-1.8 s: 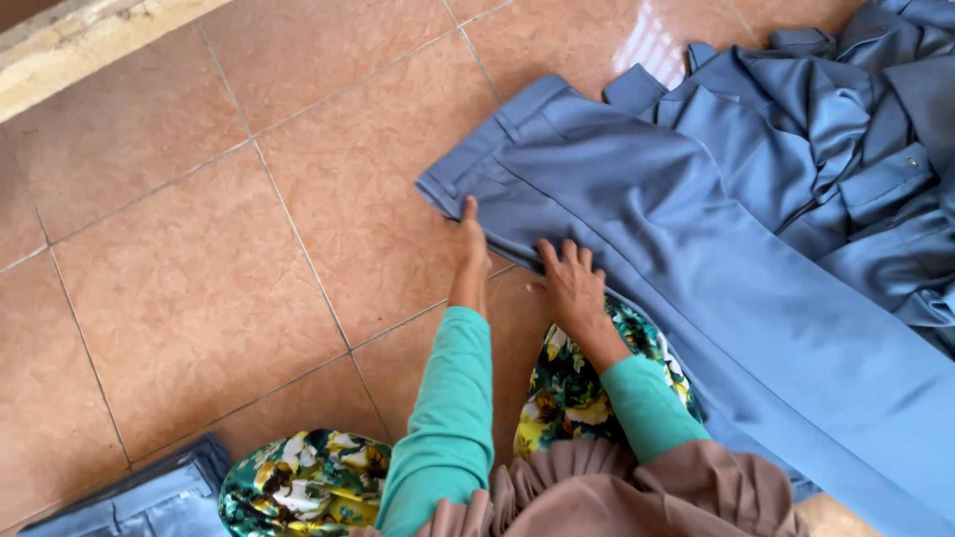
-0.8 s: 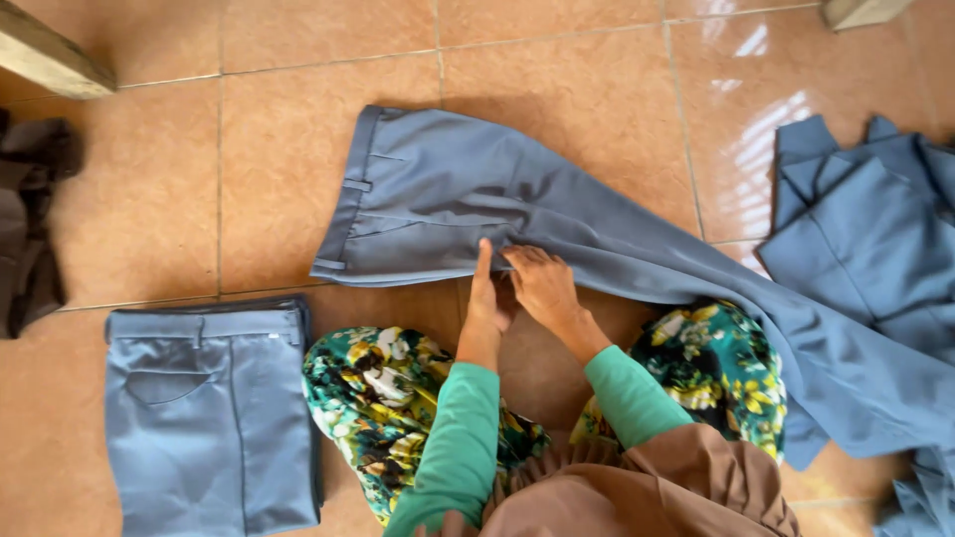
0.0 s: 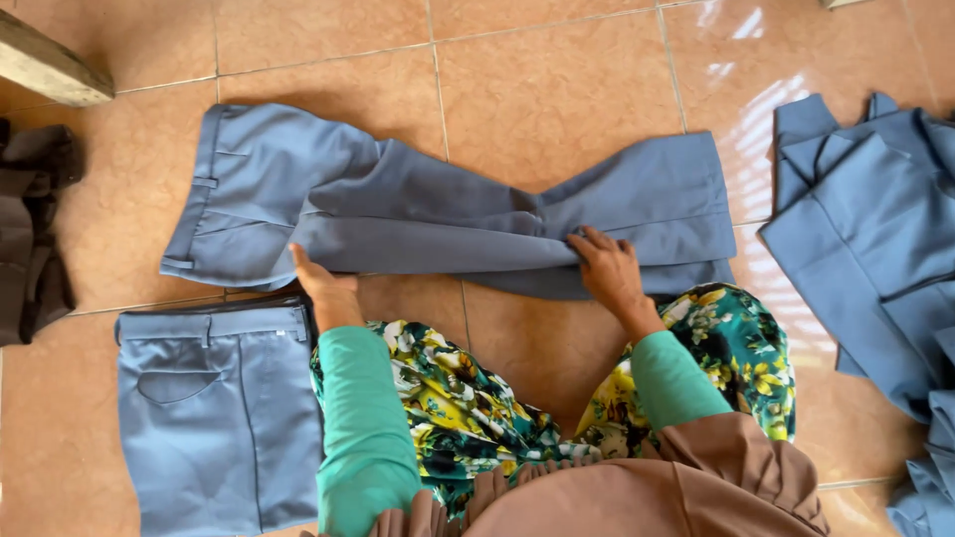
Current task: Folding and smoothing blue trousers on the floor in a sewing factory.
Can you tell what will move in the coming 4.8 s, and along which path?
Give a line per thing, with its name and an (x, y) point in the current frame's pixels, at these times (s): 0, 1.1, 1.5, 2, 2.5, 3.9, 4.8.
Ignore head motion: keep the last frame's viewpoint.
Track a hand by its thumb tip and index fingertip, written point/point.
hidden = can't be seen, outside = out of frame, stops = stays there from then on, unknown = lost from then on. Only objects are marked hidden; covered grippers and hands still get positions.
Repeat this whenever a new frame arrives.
blue trousers: (440, 216) (442, 214) (448, 215) (452, 214) (474, 207) (440, 213) (467, 201)
left hand: (286, 241)/(315, 252) (378, 263)/(327, 273) (430, 264)/(423, 246) (445, 250)/(453, 230) (447, 239)/(451, 225) (411, 270)/(411, 275) (525, 228)/(502, 198)
right hand: (583, 258)/(570, 236) (666, 143)/(659, 157) (651, 180)/(651, 187) (667, 189)/(673, 178) (763, 209)/(752, 191) (703, 274)/(678, 275) (696, 221)/(730, 200)

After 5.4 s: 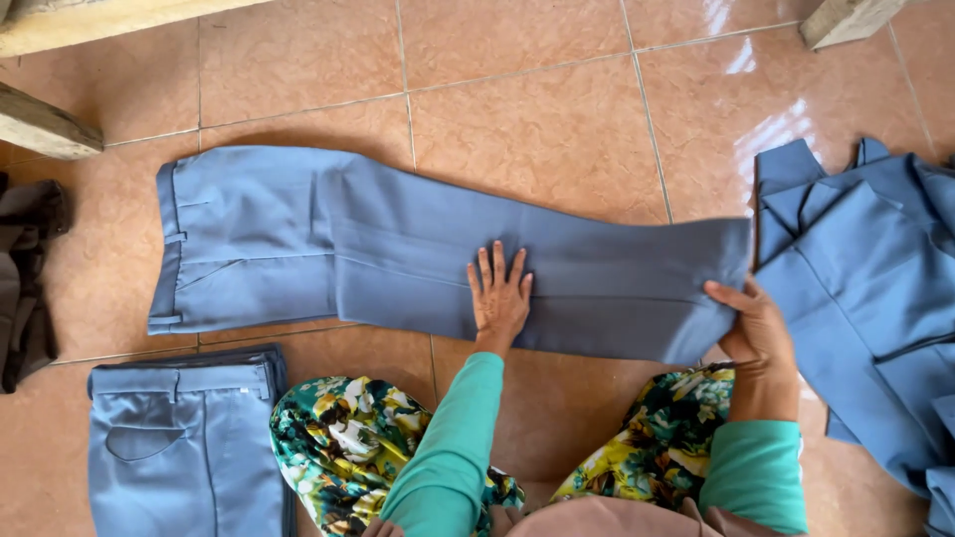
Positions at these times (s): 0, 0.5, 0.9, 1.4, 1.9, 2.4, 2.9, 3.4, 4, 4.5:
blue trousers: (440, 261) (523, 268) (468, 260) (460, 253) (472, 259) (472, 262) (469, 255) (469, 283) (514, 304) (505, 320)
left hand: (530, 275)/(520, 246) (650, 288)/(641, 260) (542, 241)/(563, 245) (477, 275)/(461, 257) (533, 281)/(531, 253) (557, 237)/(553, 208) (506, 276)/(492, 246) (497, 338)/(482, 311) (523, 310)/(541, 307) (428, 347)/(425, 340)
right hand: (712, 287)/(715, 263) (802, 244)/(810, 204) (572, 240)/(608, 192) (621, 274)/(632, 255) (594, 284)/(611, 258) (595, 236)/(612, 207) (672, 252)/(696, 230) (672, 312)/(680, 290) (536, 323)/(564, 274) (565, 355)/(577, 325)

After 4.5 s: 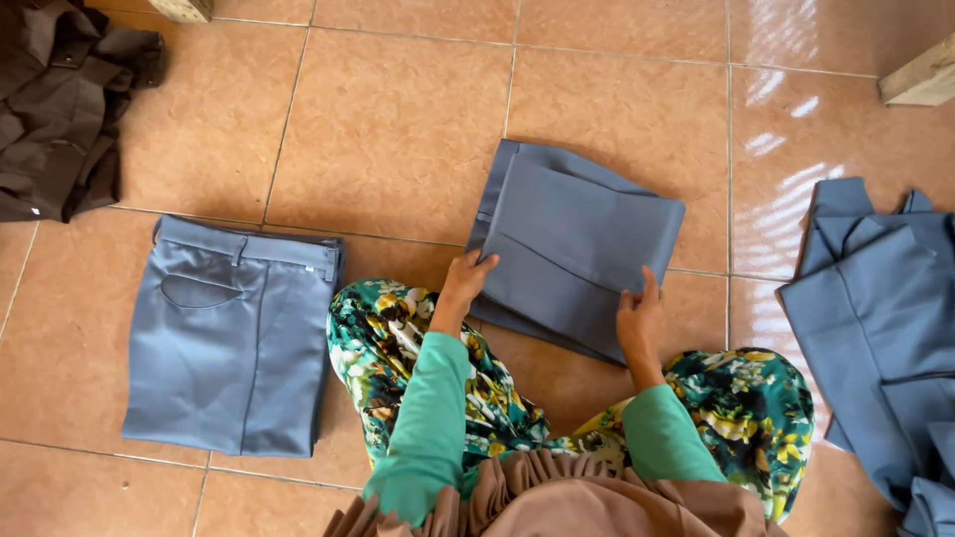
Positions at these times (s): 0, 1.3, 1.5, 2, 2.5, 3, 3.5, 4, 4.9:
blue trousers: (575, 251) (606, 244) (602, 249) (601, 248) (599, 256) (596, 260) (612, 257) (580, 268) (593, 245)
left hand: (494, 259)/(489, 255) (575, 275)/(575, 245) (573, 276)/(576, 245) (570, 280)/(573, 247) (568, 280)/(572, 249) (567, 286)/(571, 256) (532, 293)/(492, 265) (530, 303)/(517, 299) (561, 308)/(561, 334)
right hand: (623, 293)/(641, 269) (583, 260)/(601, 230) (607, 242)/(625, 212) (630, 193)/(641, 185) (696, 181)/(700, 201) (634, 302)/(658, 274) (601, 360)/(631, 311) (605, 365)/(615, 314) (612, 333)/(614, 329)

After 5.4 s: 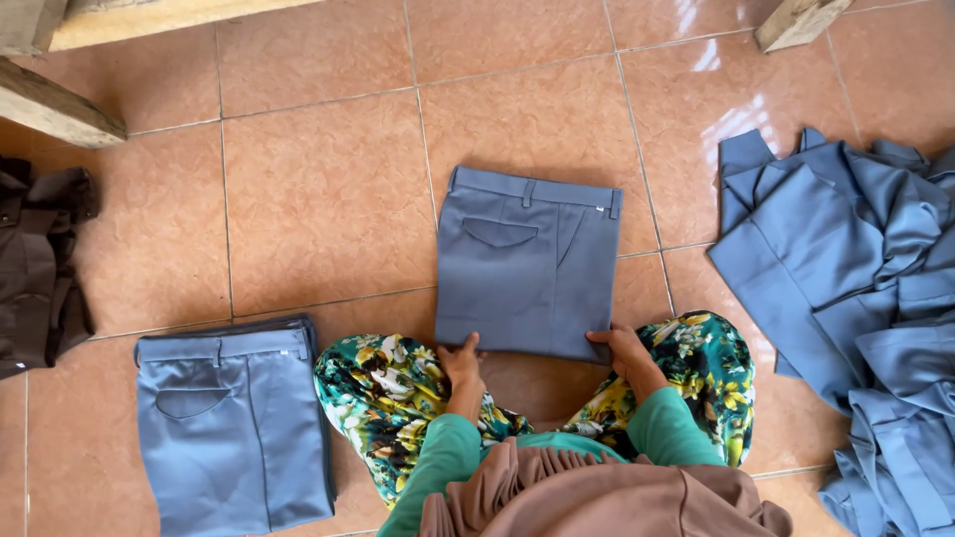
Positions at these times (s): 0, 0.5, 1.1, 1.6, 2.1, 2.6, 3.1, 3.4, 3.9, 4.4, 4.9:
blue trousers: (528, 265) (528, 263) (528, 261) (529, 278) (535, 274) (531, 275) (387, 257) (238, 350) (257, 392) (256, 408) (246, 408)
left hand: (475, 329)/(440, 337) (537, 282)/(530, 250) (470, 232)/(457, 207) (518, 256)/(510, 228) (472, 285)/(432, 282) (467, 281)/(449, 283) (301, 278)/(277, 281) (140, 394)/(113, 403) (183, 439)/(161, 450) (183, 446)/(117, 444) (265, 379)/(228, 376)
right hand: (587, 331)/(596, 317) (566, 270)/(583, 242) (553, 259)/(566, 232) (555, 256)/(571, 229) (592, 274)/(621, 256) (571, 277)/(587, 264) (406, 265)/(425, 236) (271, 353)/(296, 319) (294, 420)/(315, 373) (318, 410)/(334, 360) (271, 364)/(260, 330)

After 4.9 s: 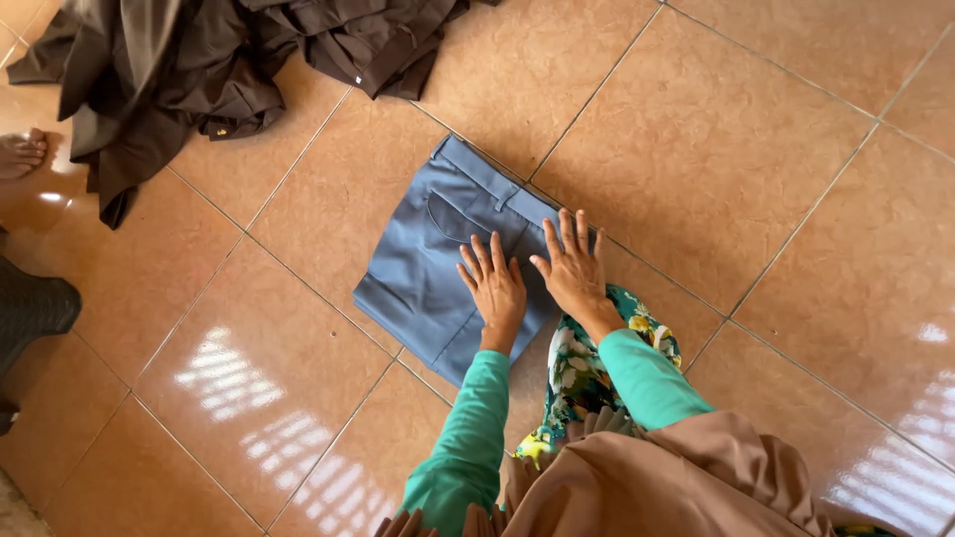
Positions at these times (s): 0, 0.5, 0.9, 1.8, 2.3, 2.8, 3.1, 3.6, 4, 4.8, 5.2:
left hand: (515, 261)/(493, 234) (569, 251)/(551, 221) (646, 269)/(637, 236) (862, 408)/(881, 375) outside outside outside outside outside/(907, 397) (758, 308)/(751, 286) (871, 334)/(857, 303)
right hand: (534, 257)/(547, 221) (588, 257)/(609, 219) (663, 283)/(703, 254) (900, 442)/outside outside outside outside outside outside outside outside

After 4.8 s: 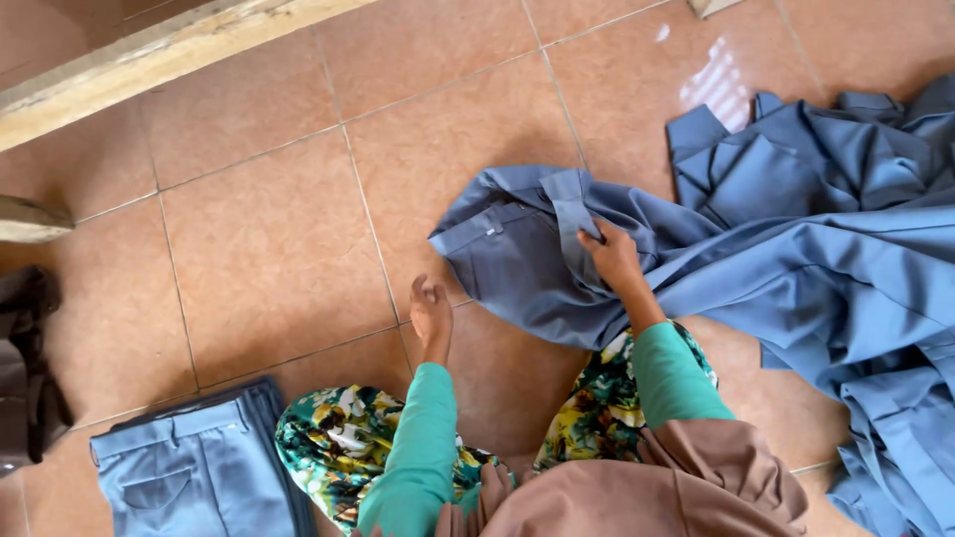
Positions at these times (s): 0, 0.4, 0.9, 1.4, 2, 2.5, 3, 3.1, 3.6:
blue trousers: (701, 261) (699, 264) (642, 263) (570, 272) (527, 287) (524, 302) (453, 304) (442, 303) (449, 286)
left hand: (440, 284)/(425, 274) (503, 230)/(484, 218) (398, 302)/(395, 308) (344, 309)/(332, 313) (416, 346)/(432, 367) (363, 332)/(347, 334) (364, 347)/(345, 339) (422, 340)/(412, 328) (424, 319)/(419, 311)
right hand: (576, 234)/(586, 220) (583, 224)/(591, 212) (467, 322)/(454, 307) (496, 325)/(466, 327) (475, 333)/(478, 338) (527, 322)/(524, 322) (559, 301)/(542, 291) (578, 289)/(562, 282) (662, 215)/(666, 203)

